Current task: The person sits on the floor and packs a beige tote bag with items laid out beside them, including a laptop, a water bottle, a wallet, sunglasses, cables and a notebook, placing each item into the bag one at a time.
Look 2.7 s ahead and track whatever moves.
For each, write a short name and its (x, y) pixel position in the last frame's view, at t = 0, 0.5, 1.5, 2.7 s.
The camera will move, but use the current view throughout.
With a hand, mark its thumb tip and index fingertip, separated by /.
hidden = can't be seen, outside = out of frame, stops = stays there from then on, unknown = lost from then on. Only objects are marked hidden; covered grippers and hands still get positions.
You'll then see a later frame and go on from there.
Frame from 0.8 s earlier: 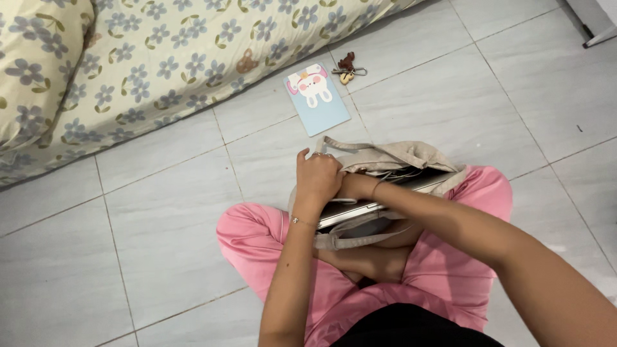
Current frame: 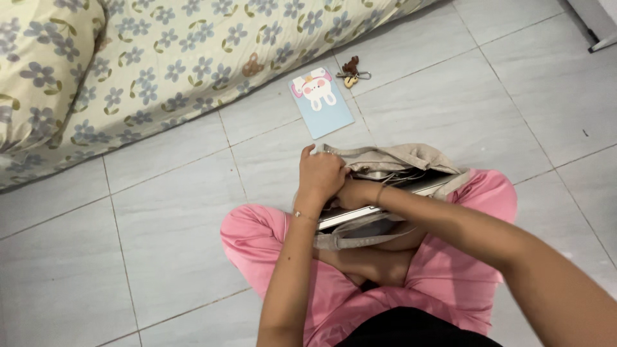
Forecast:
beige tote bag: (388, 188) (385, 196) (371, 184) (365, 185)
silver laptop: (371, 209) (365, 226) (379, 189) hidden
blue bunny notebook: (321, 102) (321, 102) (322, 109) (370, 158)
left hand: (347, 168)/(339, 174) (358, 207)/(347, 200) (368, 209)/(348, 191) (335, 166)/(333, 151)
right hand: (329, 204)/(326, 201) (388, 233)/(375, 213) (327, 134)/(337, 99) (414, 145)/(403, 130)

